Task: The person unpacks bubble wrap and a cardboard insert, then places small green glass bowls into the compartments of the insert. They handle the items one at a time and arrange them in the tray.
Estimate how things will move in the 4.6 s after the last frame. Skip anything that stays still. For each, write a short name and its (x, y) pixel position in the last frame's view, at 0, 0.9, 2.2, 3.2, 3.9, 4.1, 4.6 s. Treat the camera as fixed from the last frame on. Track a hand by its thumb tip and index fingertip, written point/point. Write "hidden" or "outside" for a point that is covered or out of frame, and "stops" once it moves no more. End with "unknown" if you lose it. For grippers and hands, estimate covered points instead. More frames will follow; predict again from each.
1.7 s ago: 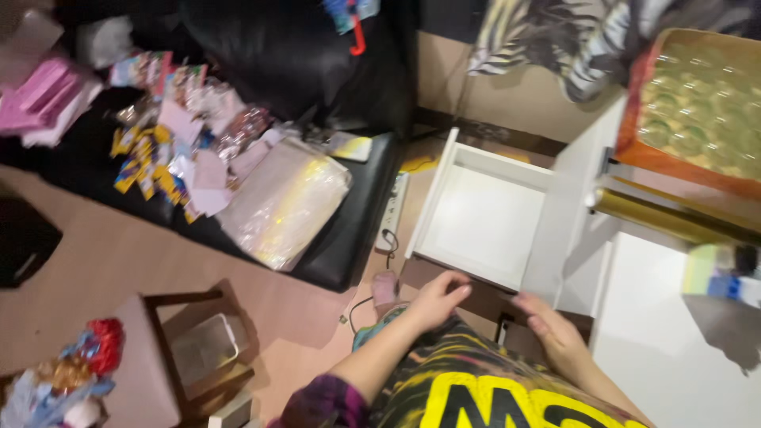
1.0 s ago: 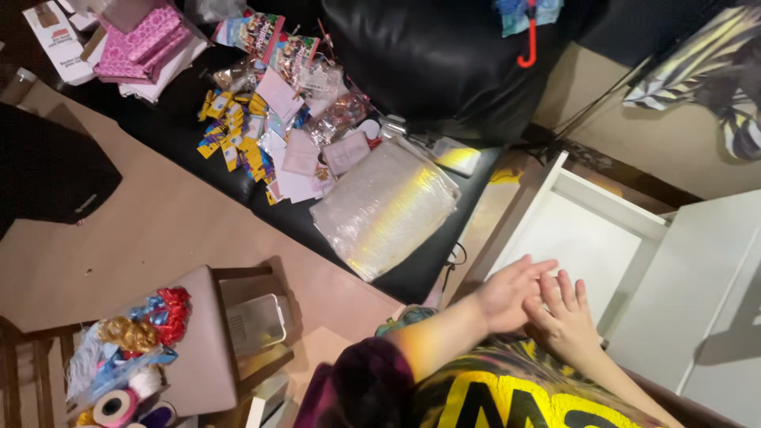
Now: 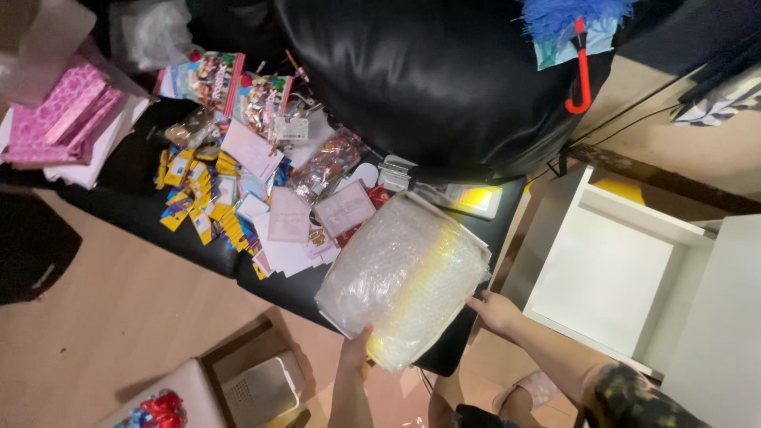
white box filled with bubble wrap: (404, 279) (509, 332) outside hidden hidden hidden hidden
left hand: (372, 332)/(364, 329) (440, 387)/(438, 369) outside outside outside (313, 409)/(316, 388) (162, 251)/(176, 251)
right hand: (469, 302)/(477, 302) (574, 380)/(565, 381) outside outside outside/(462, 405) (443, 361)/(446, 338) (355, 298)/(353, 282)

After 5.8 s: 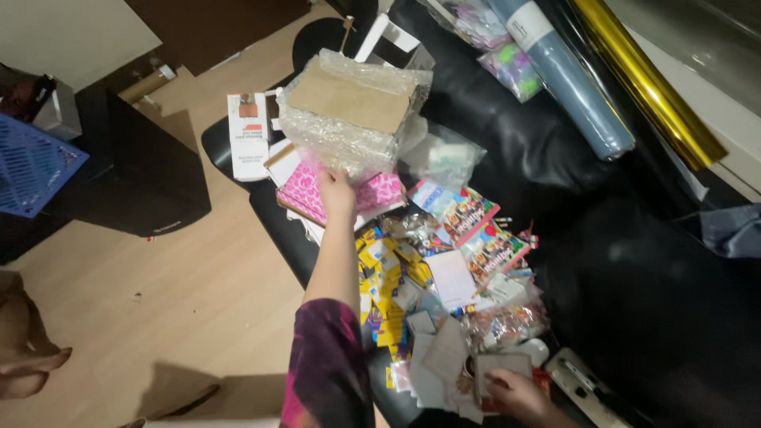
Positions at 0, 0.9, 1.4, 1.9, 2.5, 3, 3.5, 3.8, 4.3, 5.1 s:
bubble-wrapped brown cardboard: (351, 109) outside outside outside hidden hidden hidden hidden hidden hidden
left hand: (342, 176)/(339, 183) outside outside outside outside outside outside outside outside (275, 331)/(280, 329)
right hand: (490, 391)/(488, 385) outside outside outside unknown

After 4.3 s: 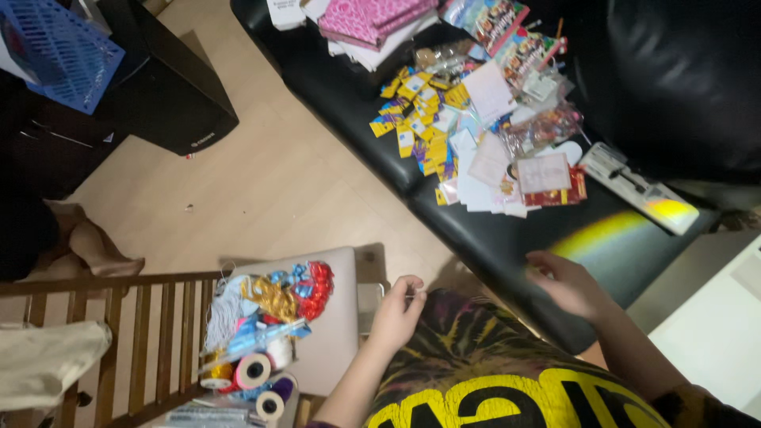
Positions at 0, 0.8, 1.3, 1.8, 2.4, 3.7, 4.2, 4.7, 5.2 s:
stack of pink floral and white flat boxes: (375, 21) (375, 21) (385, 26) (377, 18) (430, 91) (571, 297) outside outside outside
left hand: (425, 300)/(423, 291) (350, 121)/(352, 127) (315, 20)/(322, 47) (350, 2)/(332, 25) (382, 92)/(382, 89) (543, 239)/(549, 234) (707, 406)/(720, 402) outside outside
right hand: (527, 276)/(531, 263) (471, 79)/(477, 82) outside outside (490, 62)/(471, 77) (618, 372)/(616, 358) outside outside outside

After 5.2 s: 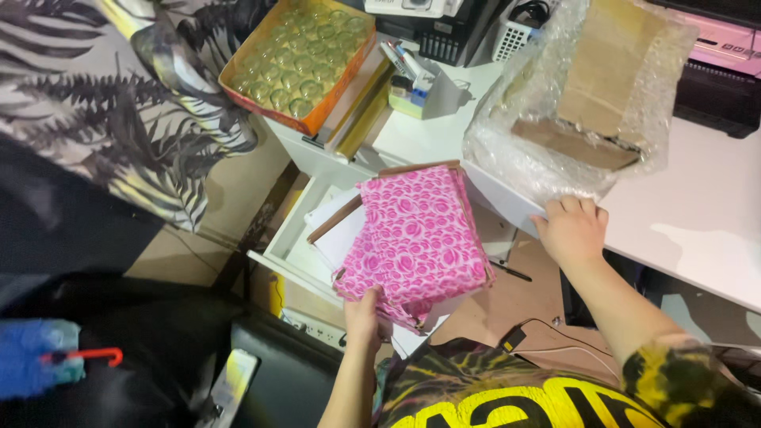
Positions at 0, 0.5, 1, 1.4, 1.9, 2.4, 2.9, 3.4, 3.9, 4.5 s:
white box filled with bubble wrap: (549, 155) (595, 191) (655, 165) (661, 164) (641, 164) stops
stack of pink floral and white flat boxes: (414, 244) (409, 252) (464, 197) (504, 154) stops
left hand: (376, 297)/(374, 292) (364, 285)/(363, 269) (408, 232)/(412, 217) (460, 171)/(446, 161) (440, 165)/(430, 167) (395, 387)/(395, 394) outside outside outside outside
right hand: (534, 226)/(552, 217) (594, 270)/(620, 265) (665, 246)/(694, 241) (655, 248)/(702, 235) (509, 271)/(507, 256) (442, 273)/(428, 265) (453, 310)/(443, 305) (421, 354)/(412, 342) (400, 406)/(393, 396) outside

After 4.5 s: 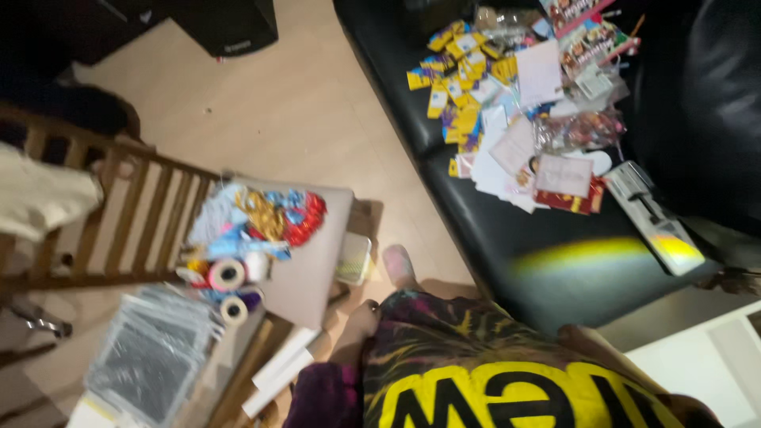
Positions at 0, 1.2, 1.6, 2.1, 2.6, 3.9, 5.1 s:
small white glass-cup box: outside outside outside outside outside (468, 189) (576, 341)
small white glass-cup box: hidden outside outside outside outside (593, 315) outside
small white glass-cup box: hidden outside outside outside outside (542, 202) (620, 409)
small white glass-cup box: hidden outside outside outside outside (507, 382) outside
left hand: (381, 315)/(377, 317) (388, 15)/(383, 12) outside outside outside (515, 186)/(518, 174) (623, 395)/(627, 386)
right hand: (554, 342)/(552, 344) outside outside outside outside (604, 365)/(584, 378) outside

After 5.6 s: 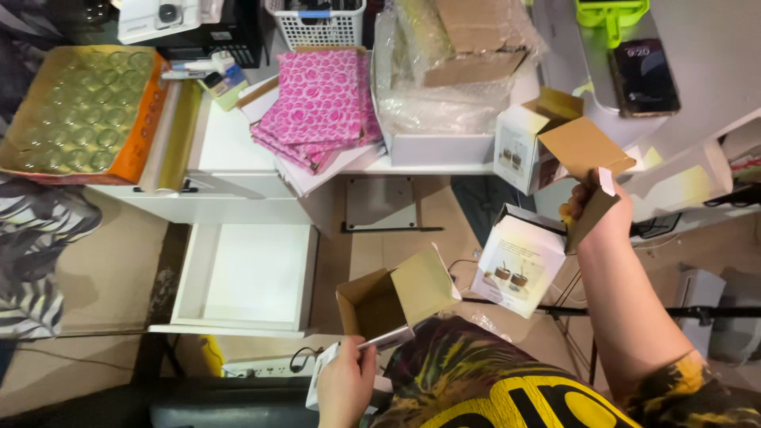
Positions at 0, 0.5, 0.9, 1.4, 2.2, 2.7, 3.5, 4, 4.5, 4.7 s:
small white glass-cup box: (323, 380) (324, 361) (307, 295) (283, 224) (316, 235) (331, 255) (398, 218) (399, 236) (363, 240) (383, 220)
small white glass-cup box: (533, 143) (553, 90) (547, 60) (549, 81) (542, 6) stops
small white glass-cup box: (376, 309) (384, 272) (375, 234) (366, 196) (393, 200) (412, 209) (495, 170) outside outside outside
small white glass-cup box: (518, 262) (541, 237) (518, 192) (487, 204) (541, 127) (547, 124) (540, 106) stops
left hand: (372, 358)/(363, 354) (380, 318)/(370, 315) (367, 275)/(357, 271) (346, 232)/(338, 227) (376, 239)/(368, 234) (397, 251)/(389, 245) (470, 217)/(469, 207) (412, 227)/(410, 215) (362, 233)/(360, 228) (379, 205)/(376, 201)
right hand: (594, 187)/(594, 193) (593, 141)/(591, 140) (551, 103)/(549, 113) (541, 149)/(533, 154) (652, 107)/(615, 101) (518, 161)/(555, 132) (508, 239)/(526, 177) (591, 49)/(701, 3) (557, 20)/(570, 4) (579, 52)/(586, 37)

